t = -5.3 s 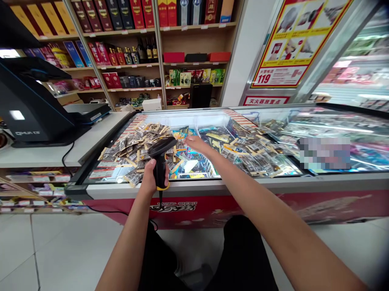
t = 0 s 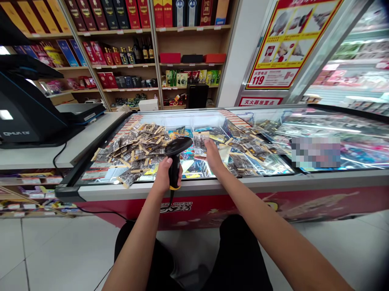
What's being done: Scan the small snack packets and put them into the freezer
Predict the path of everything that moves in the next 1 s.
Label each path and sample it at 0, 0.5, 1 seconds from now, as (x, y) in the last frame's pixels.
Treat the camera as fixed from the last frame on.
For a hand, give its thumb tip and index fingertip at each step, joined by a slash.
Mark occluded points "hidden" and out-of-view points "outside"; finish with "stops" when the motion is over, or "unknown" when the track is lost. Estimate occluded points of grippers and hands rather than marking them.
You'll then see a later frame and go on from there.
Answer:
black and yellow barcode scanner: (175, 158) (165, 155) (166, 156)
small clear snack packet with gold edges: (200, 145) (181, 133) hidden
left hand: (171, 157)/(181, 160) (160, 153)/(171, 155) (162, 154)/(172, 156)
right hand: (202, 139)/(199, 138) (183, 131)/(184, 132) unknown

